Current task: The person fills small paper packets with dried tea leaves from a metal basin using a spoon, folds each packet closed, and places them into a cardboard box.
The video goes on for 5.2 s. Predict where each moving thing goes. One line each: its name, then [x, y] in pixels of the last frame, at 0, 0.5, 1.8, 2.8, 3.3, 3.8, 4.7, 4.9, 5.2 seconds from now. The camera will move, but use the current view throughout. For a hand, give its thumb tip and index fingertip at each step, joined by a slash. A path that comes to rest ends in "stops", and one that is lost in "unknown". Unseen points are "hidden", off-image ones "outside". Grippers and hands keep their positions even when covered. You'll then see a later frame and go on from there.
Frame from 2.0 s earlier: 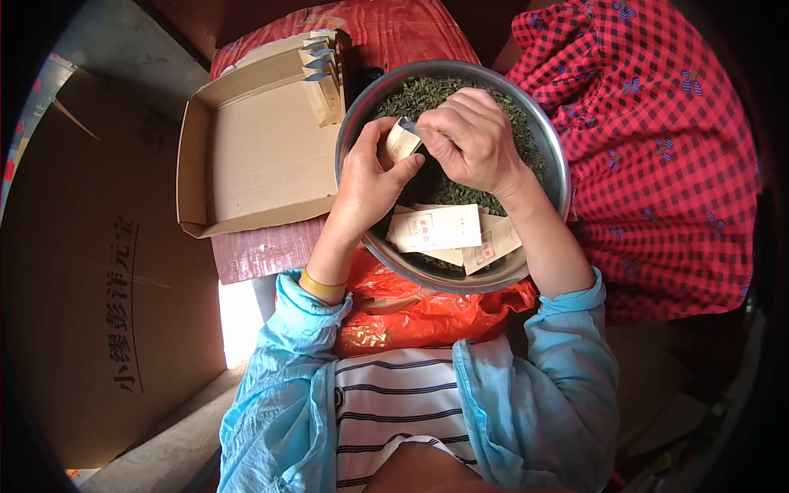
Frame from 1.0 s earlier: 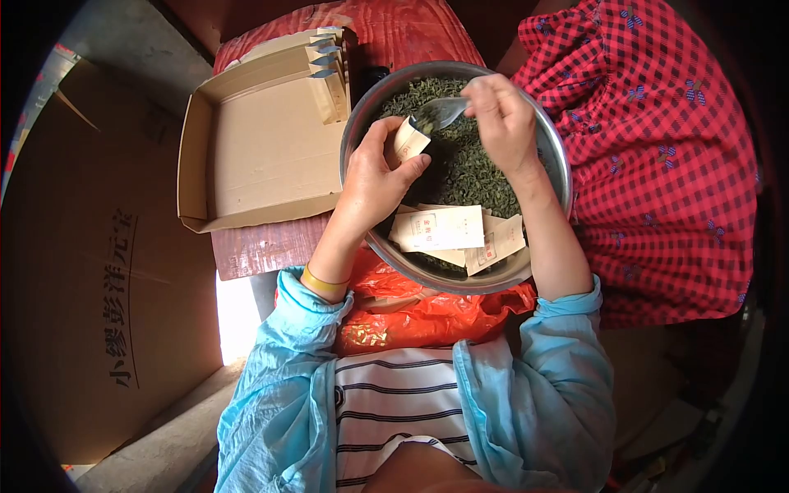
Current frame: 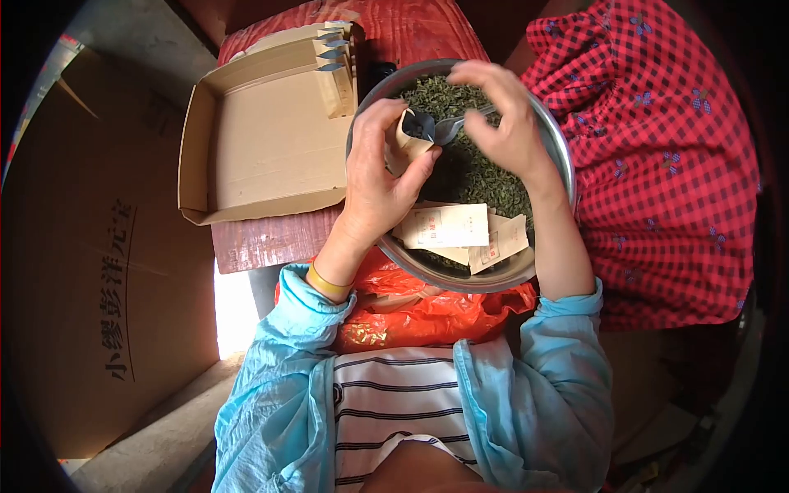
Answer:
small kraft paper packet: [413, 136] [459, 106] [454, 103] [425, 126] [431, 130] [428, 133] [443, 125] [331, 77] [278, 61]
left hand: [432, 155]/[403, 109] [427, 136]/[392, 95] [440, 151]/[416, 105] [412, 135]/[416, 128] [418, 133]/[425, 124] [413, 131]/[421, 124] [412, 137]/[417, 110] [312, 94]/[314, 91] [274, 69]/[277, 69]
right hand: [469, 111]/[455, 84] [457, 114]/[453, 92] [441, 123]/[448, 106] [435, 126]/[438, 110] [463, 126]/[452, 108] [463, 127]/[454, 112] [451, 133]/[459, 118] [458, 123]/[459, 86] [450, 126]/[438, 104]

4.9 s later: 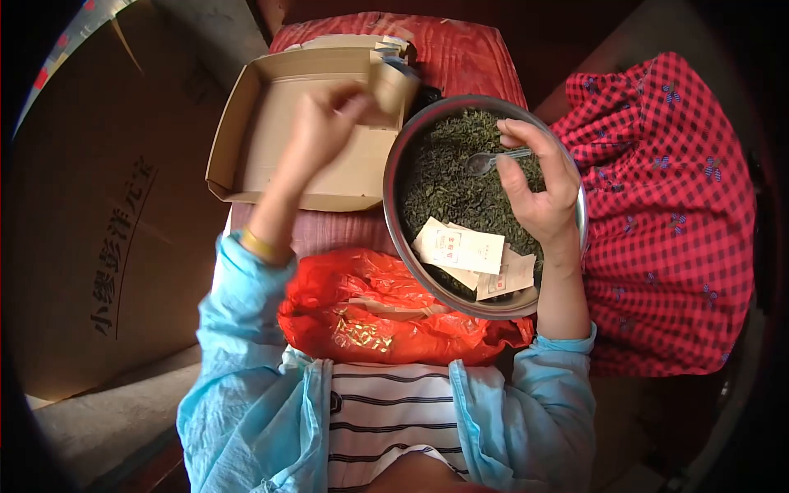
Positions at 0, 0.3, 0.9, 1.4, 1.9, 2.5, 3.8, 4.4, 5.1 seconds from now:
small kraft paper packet: [390, 90] [334, 62] [362, 63] [363, 61] [360, 68] [377, 52] stops
small kraft paper packet: [467, 249] [467, 249] [467, 249] [467, 249] [467, 249] [467, 249] [487, 267] [475, 158] [472, 161]
left hand: [368, 101]/[369, 98] [327, 69]/[330, 69] [356, 53]/[359, 50] [357, 52]/[359, 48] [347, 52]/[345, 52] [372, 66]/[365, 41] [465, 272]/[492, 238] [482, 184]/[477, 134] [475, 190]/[466, 136]
right hand: [500, 157]/[509, 125] [489, 159]/[483, 137] [483, 150]/[477, 142] [491, 146]/[482, 138] [503, 139]/[495, 132] [503, 140]/[495, 134] [500, 171]/[498, 157] [500, 167]/[496, 160] [496, 156]/[480, 157]

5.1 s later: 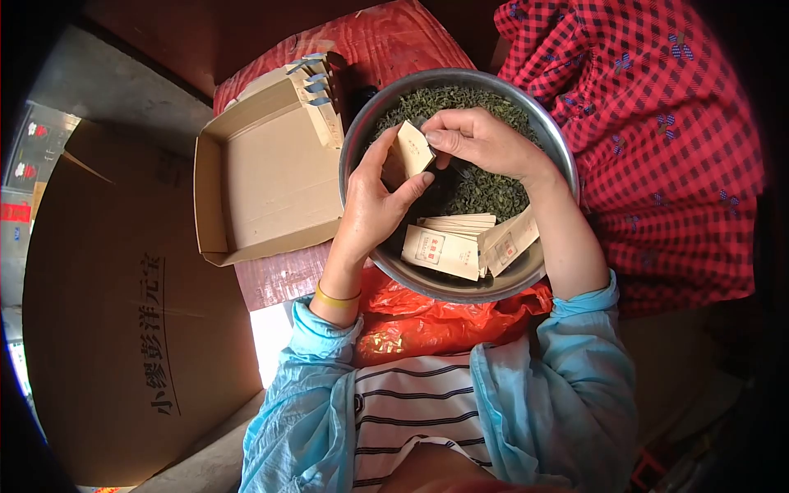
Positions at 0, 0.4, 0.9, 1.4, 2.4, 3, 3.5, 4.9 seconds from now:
clear plastic spoon: hidden hidden hidden [423, 130] [435, 147] [437, 132] [429, 122] [453, 117]
small kraft paper packet: [411, 153] [410, 156] [413, 159] [428, 177] [405, 166] stops
left hand: [428, 178]/[398, 128] [431, 180]/[398, 129] [427, 178]/[402, 130] [433, 191]/[422, 137] [428, 179]/[408, 144] [428, 176]/[404, 141] stops
right hand: [427, 139]/[418, 144] [428, 140]/[410, 143] [429, 149]/[410, 144] [428, 171]/[426, 171] [432, 136]/[446, 135] [451, 126]/[456, 124] [437, 110]/[438, 106] [459, 87]/[461, 93]

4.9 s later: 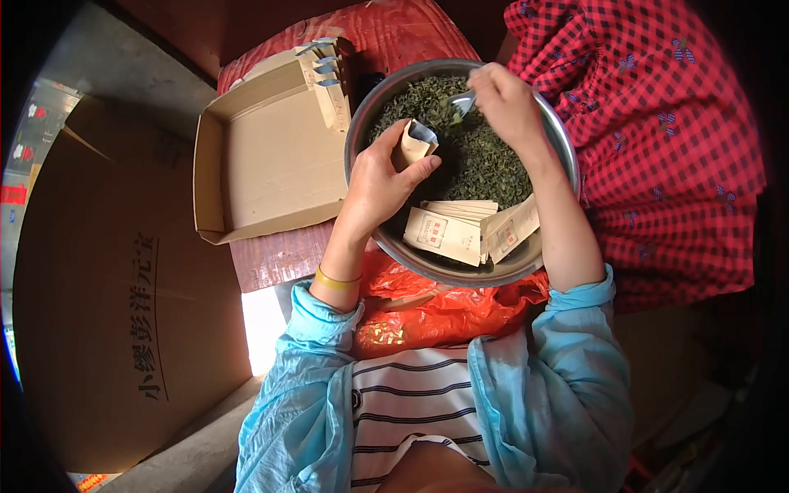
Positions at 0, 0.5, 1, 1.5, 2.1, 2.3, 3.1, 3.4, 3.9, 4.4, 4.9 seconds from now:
clear plastic spoon: [461, 105] [422, 129] [449, 123] [451, 115] [454, 103] [440, 130] [418, 131] [442, 118] [436, 125] [429, 133] [429, 133]
small kraft paper packet: [415, 144] [413, 144] [415, 144] [409, 152] [411, 145] [410, 145] [408, 147] [394, 138] [424, 115] [452, 107] [426, 135]
left hand: [437, 161]/[408, 125] [434, 161]/[407, 125] [435, 162]/[406, 125] [433, 163]/[409, 124] [430, 161]/[410, 129] [431, 161]/[408, 127] [429, 160]/[404, 125] [420, 149]/[398, 119] [424, 160]/[383, 98] [411, 144]/[399, 113] [407, 147]/[407, 122]
right hand: [470, 75]/[470, 83] [437, 115]/[443, 114] [457, 85]/[458, 95] [419, 126]/[426, 126] [465, 81]/[465, 83] [443, 100]/[445, 101] [436, 111]/[437, 111] [462, 80]/[460, 74] [410, 137]/[409, 113] [436, 111]/[442, 94] [417, 159]/[413, 128]

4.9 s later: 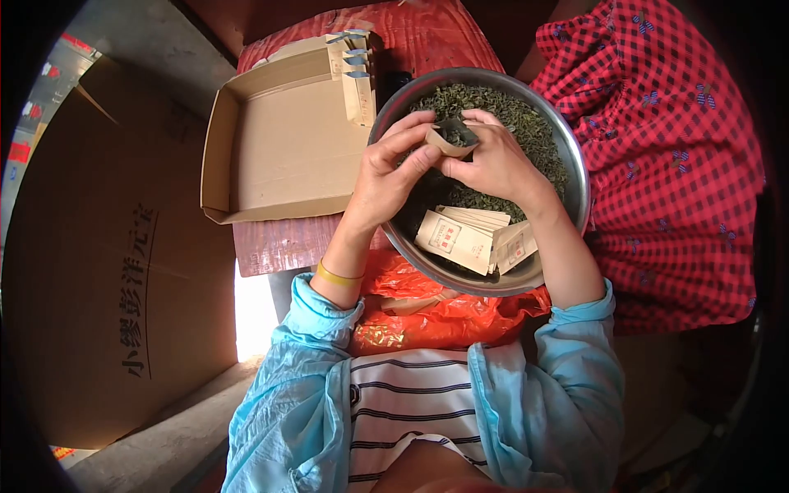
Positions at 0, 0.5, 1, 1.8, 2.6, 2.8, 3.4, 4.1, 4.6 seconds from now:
clear plastic spoon: [456, 139] [456, 139] [456, 139] [456, 139] [482, 139] [481, 138] [457, 137] [457, 137] [470, 140]
small kraft paper packet: [450, 141] [446, 143] [447, 137] [323, 64] [343, 43] [343, 43] [310, 53] [310, 50] [339, 55]
left hand: [434, 149]/[437, 125] [425, 145]/[432, 137] [422, 136]/[428, 128] [311, 57]/[308, 55] outside [281, 87]/[326, 51] [335, 54]/[337, 50] [335, 49]/[335, 50] [330, 38]/[330, 32]
right hand: [440, 162]/[440, 132] [454, 151]/[464, 138] [457, 147]/[457, 126] [462, 131]/[452, 99] [466, 134]/[460, 123] [464, 135]/[459, 124] [465, 137]/[459, 126] [465, 134]/[459, 125] [486, 125]/[479, 117]

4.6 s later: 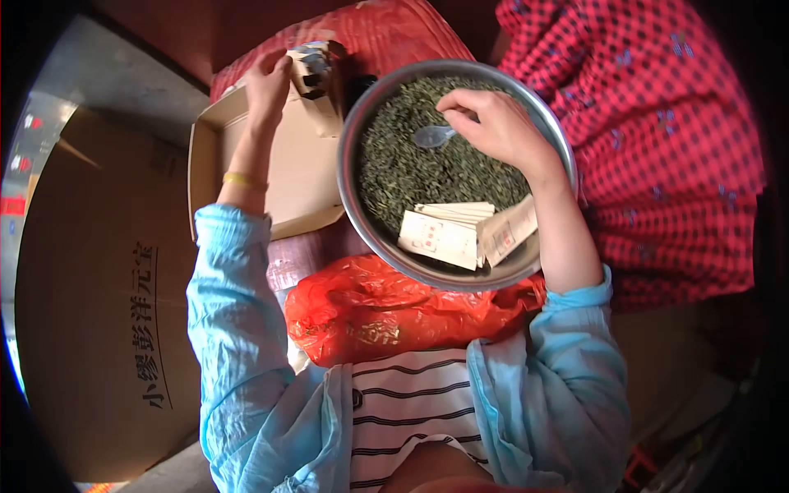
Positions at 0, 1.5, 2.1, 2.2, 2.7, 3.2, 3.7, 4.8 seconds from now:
small kraft paper packet: [297, 71] [280, 79] stops
small kraft paper packet: [439, 239] [404, 137] [412, 146] [416, 146] [403, 153] [395, 155] [394, 152] [408, 157]
left hand: [287, 55]/[286, 49] [417, 159]/[393, 116] [421, 169]/[408, 123] [420, 168]/[412, 124] [426, 173]/[405, 129] [415, 175]/[392, 136] [414, 173]/[384, 130] [416, 180]/[393, 131]
right hand: [452, 116]/[444, 108] [424, 123]/[427, 138] [422, 149]/[427, 137] [416, 153]/[422, 140] [419, 137]/[401, 140] [414, 151]/[413, 137] [416, 153]/[411, 132] [423, 150]/[416, 136]

